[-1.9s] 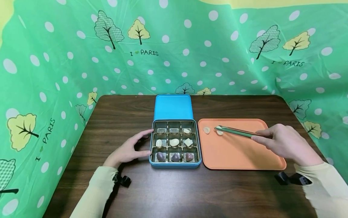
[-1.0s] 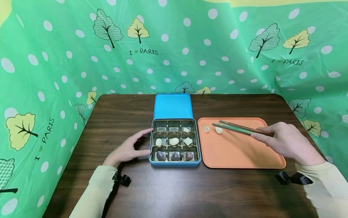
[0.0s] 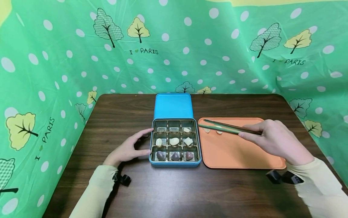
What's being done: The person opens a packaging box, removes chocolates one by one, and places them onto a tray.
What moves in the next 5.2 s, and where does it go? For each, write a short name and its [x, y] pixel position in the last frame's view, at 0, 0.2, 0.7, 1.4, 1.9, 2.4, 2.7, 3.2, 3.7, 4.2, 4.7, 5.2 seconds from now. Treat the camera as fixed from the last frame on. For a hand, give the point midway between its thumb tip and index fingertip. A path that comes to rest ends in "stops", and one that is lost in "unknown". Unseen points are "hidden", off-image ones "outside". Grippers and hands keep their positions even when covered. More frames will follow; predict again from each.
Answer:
metal tongs: [229, 127] [226, 127] [214, 128] [207, 127] [204, 127] stops
right hand: [246, 133] [242, 132] [230, 131] [219, 130] [216, 134] [215, 134] [214, 134] [215, 133] [214, 131] stops

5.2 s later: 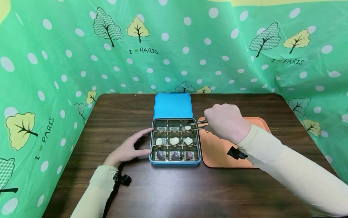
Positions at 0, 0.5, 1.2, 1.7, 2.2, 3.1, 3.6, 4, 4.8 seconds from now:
metal tongs: [202, 125] [202, 126] [204, 126] [204, 126] [210, 124] [235, 121] [249, 125] [254, 127] [256, 127]
heart-shaped white chocolate: [188, 127] [188, 127] [188, 128] [187, 128] [189, 125] [210, 120] [225, 124] [230, 128] [232, 129]
right hand: [214, 130] [215, 131] [216, 132] [216, 132] [221, 128] [248, 124] [265, 128] [269, 133] [270, 131]

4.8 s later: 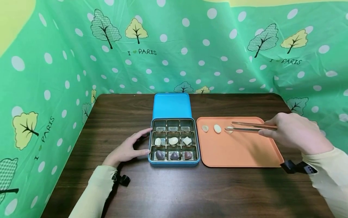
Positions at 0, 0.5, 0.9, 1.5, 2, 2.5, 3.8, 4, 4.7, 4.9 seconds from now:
metal tongs: [253, 127] [248, 122] [235, 122] [209, 132] [189, 137] [183, 139] [176, 139] stops
right hand: [268, 131] [263, 123] [250, 125] [223, 135] [207, 143] [198, 139] [187, 141] [187, 140] [191, 144] [190, 144]

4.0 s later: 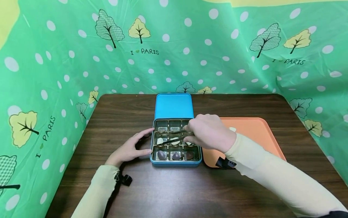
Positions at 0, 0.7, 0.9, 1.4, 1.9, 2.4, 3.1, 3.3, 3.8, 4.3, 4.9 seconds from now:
metal tongs: [177, 137] [175, 136] [175, 136] [175, 136] [175, 136] [176, 136] [180, 135] [181, 135] [184, 134] [195, 131] [221, 130]
oval white chocolate: [160, 141] [159, 141] [161, 139] [161, 139] [160, 139] [161, 139] [161, 138] [161, 138] [163, 137] [171, 131] [192, 127]
right hand: [188, 138] [192, 141] [191, 141] [190, 141] [189, 140] [192, 141] [191, 136] [193, 137] [198, 139] [215, 138] [236, 134]

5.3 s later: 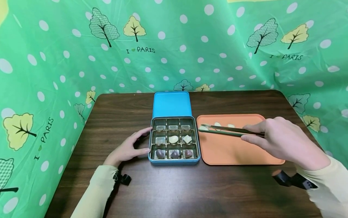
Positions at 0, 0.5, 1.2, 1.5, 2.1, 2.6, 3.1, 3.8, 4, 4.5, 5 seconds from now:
metal tongs: [232, 131] [233, 139] [233, 138] [235, 135] [225, 133] [208, 135] [197, 136] [190, 137] stops
oval white chocolate: [203, 128] [207, 137] stops
right hand: [249, 135] [247, 141] [249, 141] [251, 140] [241, 135] [223, 135] [211, 140] [207, 144] [206, 145] [206, 145] [204, 141]

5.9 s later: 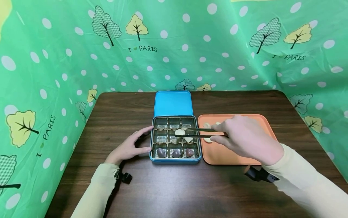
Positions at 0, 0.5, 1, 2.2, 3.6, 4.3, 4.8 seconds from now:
metal tongs: [202, 133] [226, 130] [244, 138] [251, 138] [213, 135] [206, 135] [204, 135]
oval white chocolate: [180, 133] [199, 127] [217, 135] [221, 139] [221, 139] hidden hidden
right hand: [220, 140] [241, 135] [261, 147] [267, 142] [226, 138] [220, 143] [216, 144]

